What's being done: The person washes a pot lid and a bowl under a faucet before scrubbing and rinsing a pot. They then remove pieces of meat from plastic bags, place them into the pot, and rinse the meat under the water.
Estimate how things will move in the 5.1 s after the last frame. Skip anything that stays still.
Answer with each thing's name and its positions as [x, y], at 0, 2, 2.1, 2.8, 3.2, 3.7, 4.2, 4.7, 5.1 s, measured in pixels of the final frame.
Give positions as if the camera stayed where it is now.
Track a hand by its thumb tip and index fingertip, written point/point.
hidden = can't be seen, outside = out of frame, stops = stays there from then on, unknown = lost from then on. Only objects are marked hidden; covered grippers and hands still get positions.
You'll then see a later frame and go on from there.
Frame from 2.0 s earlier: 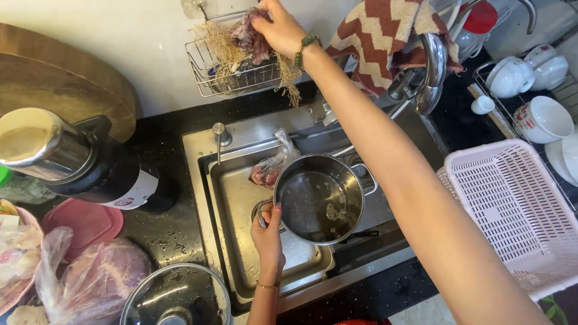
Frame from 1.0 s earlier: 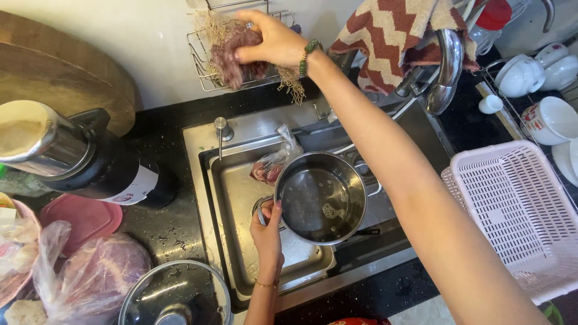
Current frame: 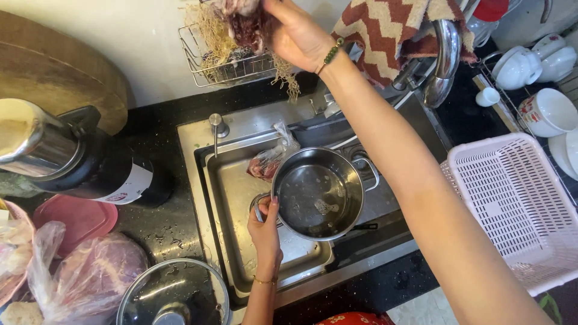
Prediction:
dark red mesh scrubber: [247, 22] hidden hidden hidden hidden hidden hidden [300, 47] [304, 181]

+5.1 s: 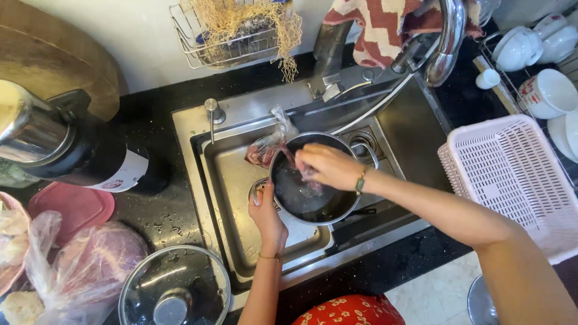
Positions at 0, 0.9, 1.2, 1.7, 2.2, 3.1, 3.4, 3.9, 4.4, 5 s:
stainless steel pot with two handles: [315, 179] [310, 175] [314, 175] [314, 173] [315, 171] [317, 171] [316, 169] [343, 161] [381, 165] [379, 145]
dark red mesh scrubber: [303, 170] [322, 183] [287, 156] [319, 203] [317, 198] [287, 150] [301, 201] [352, 175] [402, 136] [389, 137]
left hand: [268, 182]/[266, 192] [263, 184]/[260, 200] [269, 184]/[266, 197] [269, 181]/[267, 184] [268, 181]/[266, 186] [272, 181]/[272, 187] [271, 182]/[270, 185] [299, 153]/[303, 155] [357, 146]/[351, 145] [364, 126]/[363, 140]
right hand: [305, 176]/[306, 170] [322, 194]/[326, 185] [281, 159]/[284, 153] [329, 209]/[327, 201] [321, 202]/[317, 198] [286, 156]/[289, 145] [305, 213]/[301, 202] [353, 186]/[347, 174] [404, 146]/[390, 134] [393, 148]/[394, 133]

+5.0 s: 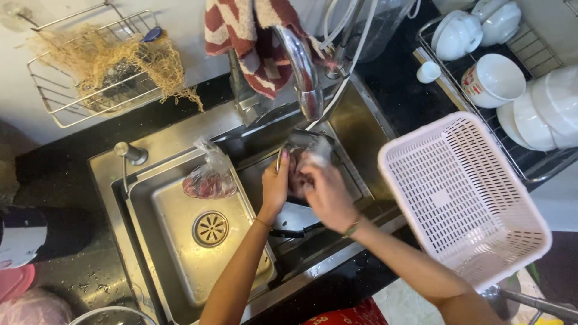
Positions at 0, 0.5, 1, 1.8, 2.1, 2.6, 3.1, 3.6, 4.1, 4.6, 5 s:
dark red mesh scrubber: [303, 170] [299, 137] [310, 142] [318, 140] [310, 138] [303, 141] [348, 144] [318, 173] [305, 157] [350, 159] [351, 162]
left hand: [285, 155]/[292, 167] [280, 164]/[289, 167] [283, 165]/[293, 170] [284, 170]/[292, 172] [289, 178]/[297, 179] [282, 176]/[289, 180] [248, 171]/[272, 159] [263, 168]/[286, 157] [273, 171]/[297, 160] [270, 172]/[293, 159] [291, 176]/[302, 170]
right hand: [309, 181]/[308, 164] [314, 133]/[312, 126] [321, 140]/[313, 128] [323, 144]/[322, 140] [311, 134]/[309, 139] [314, 143]/[308, 139] [358, 147]/[346, 139] [315, 189]/[312, 181] [302, 172]/[304, 162] [350, 172]/[352, 159] [351, 145]/[339, 146]

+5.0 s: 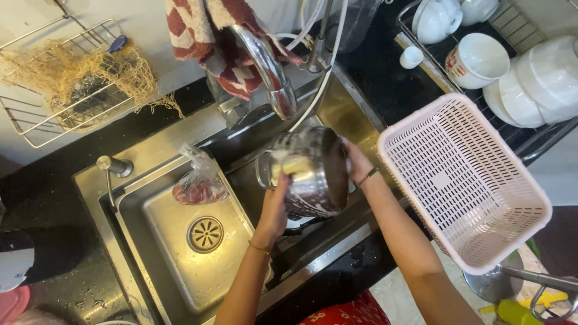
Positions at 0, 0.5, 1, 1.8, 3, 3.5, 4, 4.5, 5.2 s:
stainless steel pot with two handles: [307, 172] [302, 174] [302, 183] [297, 185] [303, 174] [313, 184] [297, 184] [292, 192] [281, 208]
dark red mesh scrubber: [344, 155] [310, 149] [305, 154] [300, 170] hidden [304, 152] [327, 139] [318, 148] [238, 153]
left hand: [282, 175]/[294, 167] [313, 191]/[307, 174] [312, 194]/[309, 177] [274, 170]/[290, 167] [279, 190]/[279, 174] [307, 195]/[310, 192] [281, 185]/[281, 176] [276, 191]/[272, 179] [267, 191]/[276, 186]
right hand: [343, 138]/[331, 141] [317, 166]/[313, 155] [305, 182]/[294, 174] [294, 186]/[298, 175] [346, 154]/[334, 155] [307, 165]/[304, 152] [329, 157]/[326, 146] [323, 173]/[316, 158] [225, 183]/[228, 146]

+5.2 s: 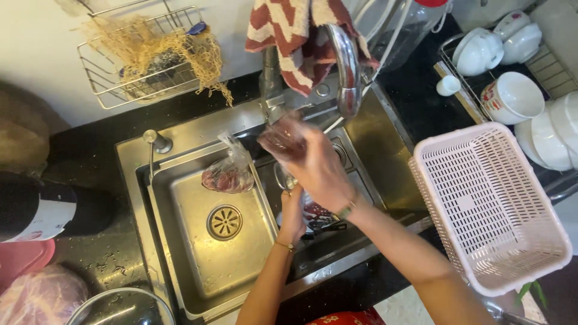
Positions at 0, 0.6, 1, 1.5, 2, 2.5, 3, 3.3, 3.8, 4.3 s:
stainless steel pot with two handles: [312, 199] [318, 191] [329, 183] [332, 175] [331, 175] [324, 173] [319, 170] [319, 168] [314, 172] [309, 165]
dark red mesh scrubber: [284, 138] [194, 55] stops
left hand: [302, 180]/[310, 178] [306, 180]/[312, 178] [319, 161]/[325, 161] [325, 151]/[329, 154] [328, 159]/[330, 161] [320, 162]/[323, 158] [319, 160]/[322, 157] [322, 156]/[327, 154] [295, 175]/[304, 170] [269, 173]/[280, 168]
right hand: [282, 158]/[294, 124] [251, 145]/[249, 134] [322, 113]/[317, 106] [322, 123]/[315, 112] [327, 145]/[319, 137] [323, 155]/[318, 152] [323, 162]/[316, 163] [325, 162]/[318, 161] [320, 153]/[313, 152] [325, 157]/[312, 157]

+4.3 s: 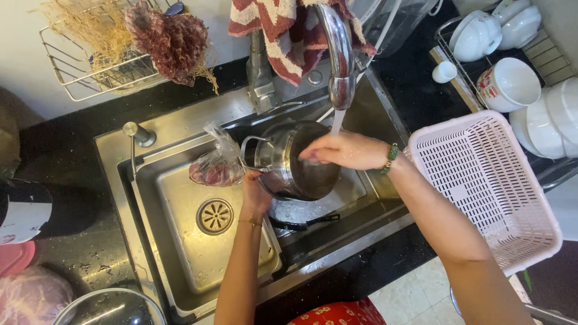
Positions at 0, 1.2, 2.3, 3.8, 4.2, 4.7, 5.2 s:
stainless steel pot with two handles: [300, 161] [290, 162] [327, 169] [336, 197] [299, 192] [291, 173] [284, 180]
left hand: [259, 170]/[271, 165] [254, 191]/[259, 184] [326, 164]/[329, 171] [273, 192]/[276, 196] [272, 194]/[271, 202] [330, 218]/[330, 218] [306, 192]/[297, 196]
right hand: [317, 155]/[303, 154] [314, 115]/[304, 116] [348, 139]/[345, 127] [403, 155]/[402, 149] [343, 172]/[334, 170] [303, 152]/[292, 158] [314, 152]/[309, 153]

